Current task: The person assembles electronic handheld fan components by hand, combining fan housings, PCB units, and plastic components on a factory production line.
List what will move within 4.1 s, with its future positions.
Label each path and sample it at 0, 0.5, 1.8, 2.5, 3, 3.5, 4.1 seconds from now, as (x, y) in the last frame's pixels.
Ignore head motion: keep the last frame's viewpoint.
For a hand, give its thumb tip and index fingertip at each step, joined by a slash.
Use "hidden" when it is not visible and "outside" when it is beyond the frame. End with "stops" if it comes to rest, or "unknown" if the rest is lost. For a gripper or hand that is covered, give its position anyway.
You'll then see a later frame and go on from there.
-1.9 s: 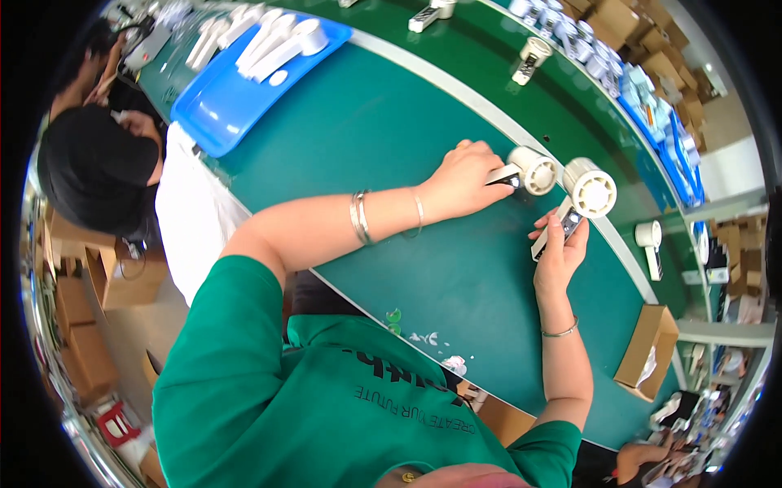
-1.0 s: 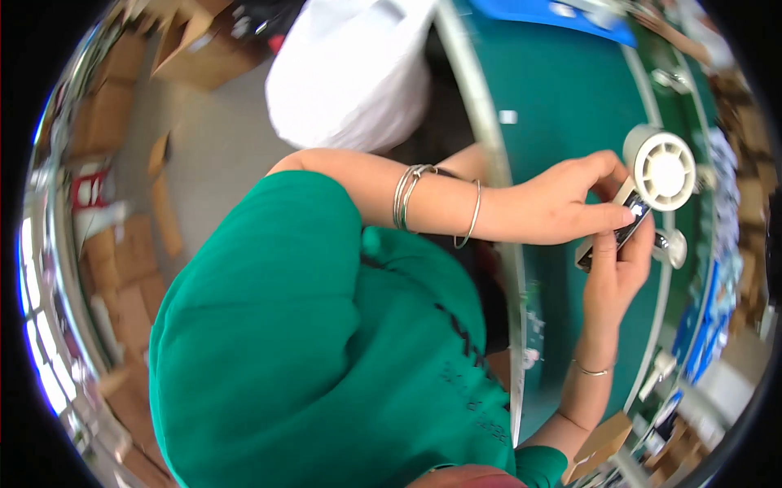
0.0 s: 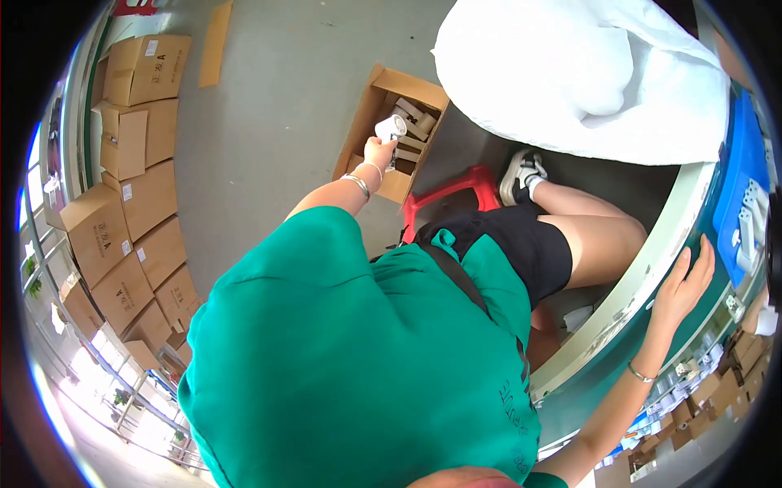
white handheld fan with exposed circuit board: (390, 133) (387, 137) (379, 183) (380, 185) (375, 174) hidden hidden
left hand: (397, 139)/(388, 140) (395, 145)/(384, 141) (386, 186)/(379, 192) (402, 196)/(398, 199) (397, 180)/(399, 184) (414, 142)/(414, 133) (595, 349)/(585, 343)
right hand: (690, 249)/(705, 235) (695, 260)/(709, 247) (697, 273)/(714, 256) (698, 283)/(714, 267) (694, 276)/(712, 262) (640, 349)/(663, 344) (567, 442)/(569, 449)

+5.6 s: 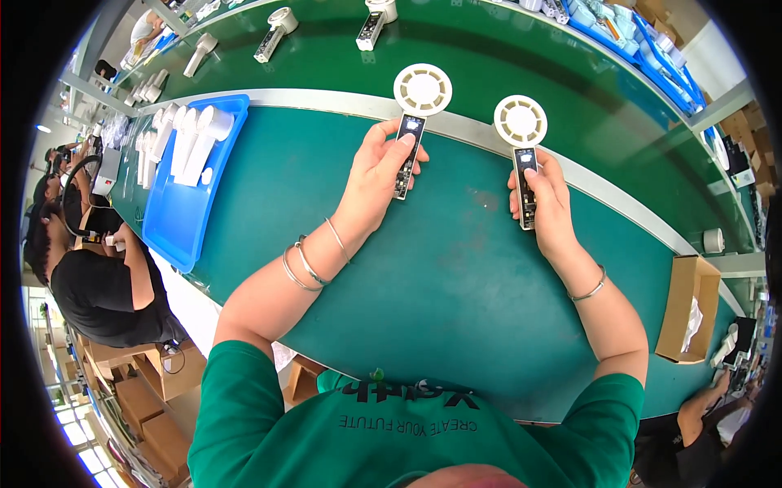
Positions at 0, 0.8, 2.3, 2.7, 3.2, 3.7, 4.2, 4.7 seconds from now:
white handheld fan with exposed circuit board: (414, 120) (419, 122) (422, 125) (420, 125) (425, 129) (427, 130) (428, 130) (420, 126)
cream handheld fan with exposed circuit board: (523, 149) (523, 153) (520, 157) (515, 157) stops
left hand: (407, 136)/(412, 132) (413, 141)/(416, 134) (417, 143)/(424, 139) stops

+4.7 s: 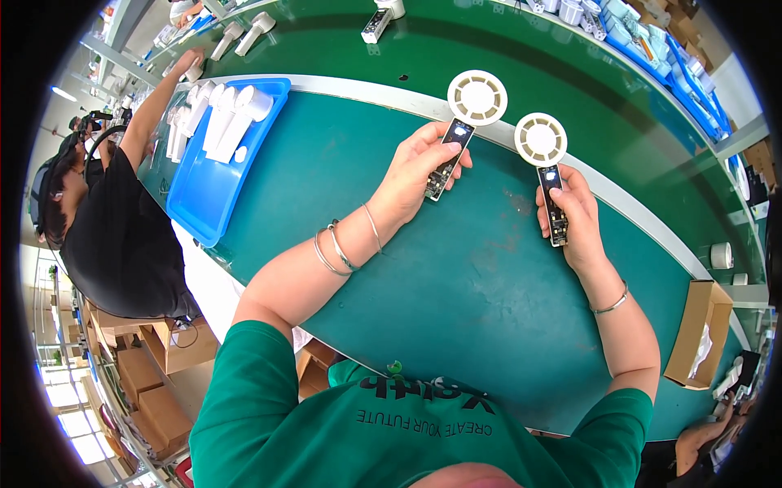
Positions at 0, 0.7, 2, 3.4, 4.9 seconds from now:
white handheld fan with exposed circuit board: (464, 124) hidden (476, 111) (463, 124) (465, 128)
cream handheld fan with exposed circuit board: (546, 167) (549, 170) (554, 150) (545, 167) (544, 171)
right hand: (552, 189)/(547, 170) (552, 191)/(546, 172) (557, 167)/(550, 171) (548, 189)/(544, 171) (546, 192)/(543, 174)

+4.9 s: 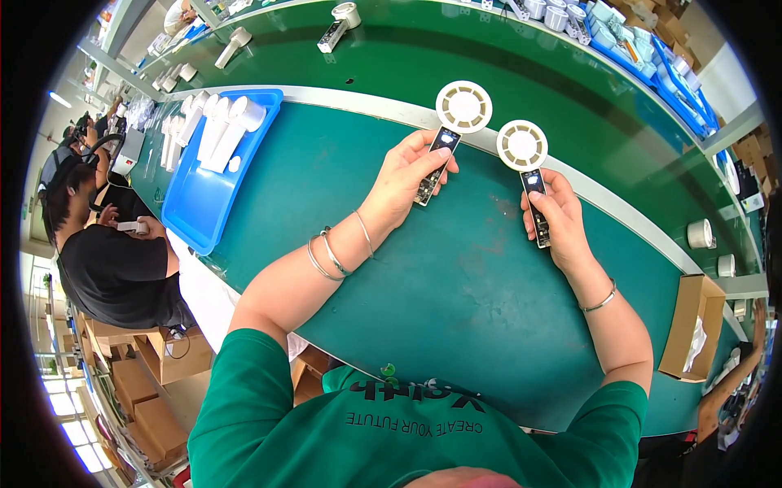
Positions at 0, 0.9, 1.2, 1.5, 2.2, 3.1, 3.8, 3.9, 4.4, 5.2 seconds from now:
white handheld fan with exposed circuit board: (451, 133) (451, 142) hidden (351, 225) (332, 241) (110, 413) (343, 290) (329, 289) (87, 262) (152, 363)
cream handheld fan with exposed circuit board: (529, 172) (555, 177) hidden (578, 237) (577, 354) hidden (560, 335) (633, 328) hidden hidden
left hand: (448, 150)/(450, 143) (445, 168)/(454, 149) (105, 359)/(91, 256) (325, 253)/(327, 205) (307, 256)/(318, 223) (144, 368)/(138, 320) (313, 297)/(325, 269) (301, 301)/(306, 267) (162, 274)/(170, 208) (279, 304)/(265, 272)
right hand: (531, 192)/(529, 175) (548, 187)/(545, 176) (745, 370)/(759, 323) (578, 288)/(591, 245) (577, 376)/(590, 341) unknown

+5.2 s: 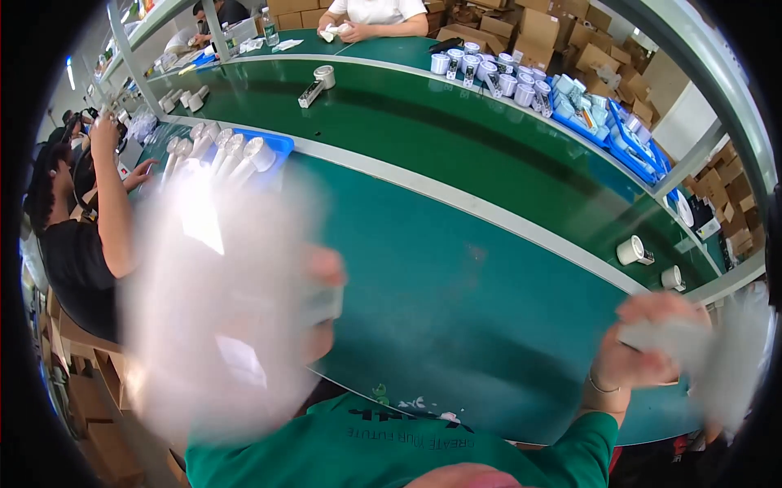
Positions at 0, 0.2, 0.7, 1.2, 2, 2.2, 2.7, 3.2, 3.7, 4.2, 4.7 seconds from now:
white handheld fan with exposed circuit board: (232, 305) (396, 147) (439, 147) (443, 144) (450, 130) (441, 125) stops
cream handheld fan with exposed circuit board: (715, 351) (637, 207) (561, 182) (542, 175) (544, 159) stops
white handheld fan with exposed circuit board: (634, 253) (634, 253) (634, 253) (634, 253) (634, 253) (634, 253) (618, 220) (486, 198) (482, 222) (479, 244) (489, 257)
cream handheld fan with exposed circuit board: (673, 279) (673, 279) (673, 279) (673, 279) (673, 279) (673, 279) hidden hidden hidden (678, 275) (596, 282)
left hand: (340, 288)/(335, 261) (400, 191)/(379, 149) (434, 161)/(432, 152) (427, 144)/(441, 149) (434, 131)/(425, 122) (420, 134)/(414, 123) (534, 230)/(527, 223) (499, 216)/(496, 219) (477, 251)/(472, 238) (458, 268)/(463, 245) (460, 272)/(464, 249)
right hand: (665, 335)/(672, 297) (621, 245)/(620, 225) (572, 195)/(555, 206) (556, 187)/(540, 200) (588, 195)/(587, 184) (644, 232)/(642, 213) (613, 219)/(617, 227) (632, 230)/(635, 205) (669, 278)/(674, 268) (663, 270)/(664, 267) (583, 294)/(592, 273)

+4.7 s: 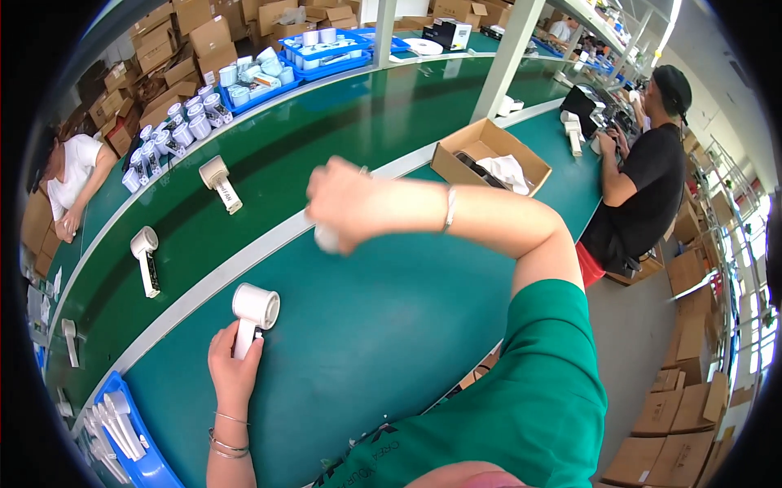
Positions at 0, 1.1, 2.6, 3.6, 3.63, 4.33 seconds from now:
white handheld fan with exposed circuit board: (253, 316) (181, 321) (182, 321) (190, 318) stops
cream handheld fan with exposed circuit board: (329, 234) (205, 323) (196, 312) (233, 267) (234, 267) (215, 281)
left hand: (259, 343)/(242, 326) (205, 314)/(205, 305) (206, 324)/(200, 315) (194, 331)/(196, 324) (194, 331)/(197, 324) (206, 318)/(204, 313)
right hand: (352, 236)/(339, 214) (254, 276)/(250, 276) (252, 286)/(246, 281) (242, 290)/(238, 272) (242, 290)/(239, 272) (244, 278)/(243, 266)

